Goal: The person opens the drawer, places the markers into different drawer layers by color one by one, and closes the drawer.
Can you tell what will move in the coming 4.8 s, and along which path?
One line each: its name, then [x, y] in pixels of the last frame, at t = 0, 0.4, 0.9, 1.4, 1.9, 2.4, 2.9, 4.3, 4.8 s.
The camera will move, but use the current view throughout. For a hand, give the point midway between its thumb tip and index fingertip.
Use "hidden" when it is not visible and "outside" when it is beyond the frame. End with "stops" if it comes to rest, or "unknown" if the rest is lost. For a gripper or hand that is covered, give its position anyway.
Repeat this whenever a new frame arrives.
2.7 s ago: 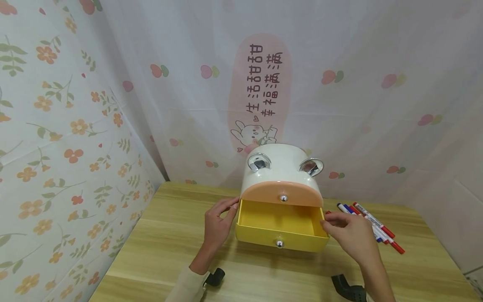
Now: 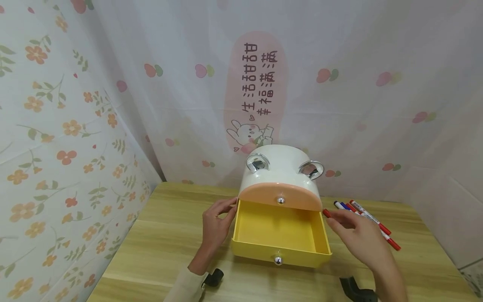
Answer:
white marker with red cap: [340, 227] [340, 227] [340, 227] [340, 227] [340, 227] [340, 227] [341, 227] [342, 220] [345, 214]
right hand: [329, 217] [324, 207] [327, 204] [335, 209] [349, 220] [353, 236] [353, 238] [356, 231] [360, 225]

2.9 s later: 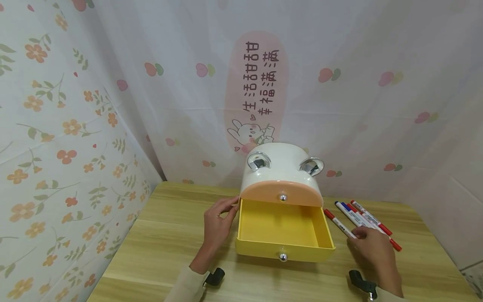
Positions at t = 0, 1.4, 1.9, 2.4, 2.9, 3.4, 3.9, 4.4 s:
white marker with red cap: [343, 227] [344, 220] [347, 214] [349, 211] [351, 213] [346, 220] [316, 225] [289, 224]
right hand: [354, 239] [357, 231] [361, 226] [365, 222] [365, 225] [360, 232] [330, 236] [303, 234]

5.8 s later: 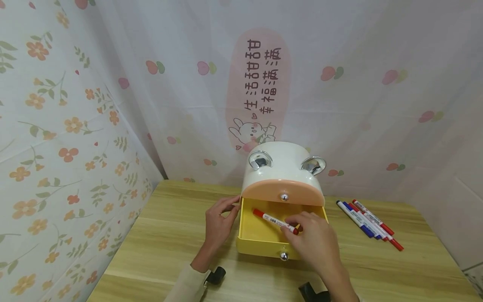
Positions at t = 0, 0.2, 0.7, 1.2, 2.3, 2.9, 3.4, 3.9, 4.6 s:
white marker with red cap: [275, 221] [275, 222] [274, 222] [287, 214] stops
right hand: [287, 227] [287, 227] [292, 226] [326, 215] [377, 219] [389, 231] [390, 238] stops

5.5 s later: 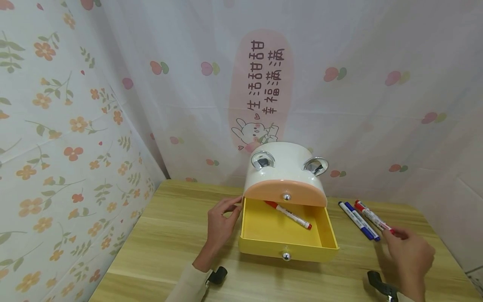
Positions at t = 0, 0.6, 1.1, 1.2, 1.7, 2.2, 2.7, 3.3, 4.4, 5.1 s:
white marker with red cap: [375, 220] [373, 212] [368, 205] [366, 203] [360, 200] [358, 202] [355, 203] [310, 217] [289, 216] [288, 215]
right hand: [396, 231] [394, 223] [392, 216] [391, 215] [386, 214] [386, 216] [386, 220] [340, 229] [309, 226] [306, 226]

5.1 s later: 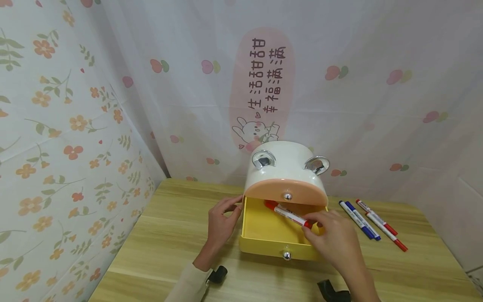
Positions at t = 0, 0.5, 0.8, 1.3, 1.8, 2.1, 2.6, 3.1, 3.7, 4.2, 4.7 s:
right hand: [307, 225] [308, 226] [308, 226] [311, 225] [338, 217] [359, 215] [385, 220] [397, 230] [402, 243] [400, 246] [408, 248]

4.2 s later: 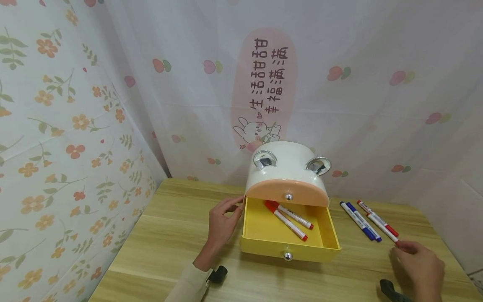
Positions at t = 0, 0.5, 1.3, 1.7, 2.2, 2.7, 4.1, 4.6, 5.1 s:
white marker with red cap: [388, 233] [388, 232] [384, 233] [382, 234] [383, 233] [384, 229] [378, 210] [374, 209] [363, 209]
right hand: [401, 248] [408, 249] [399, 250] [397, 251] [400, 251] [401, 243] [398, 223] [394, 224] [384, 224]

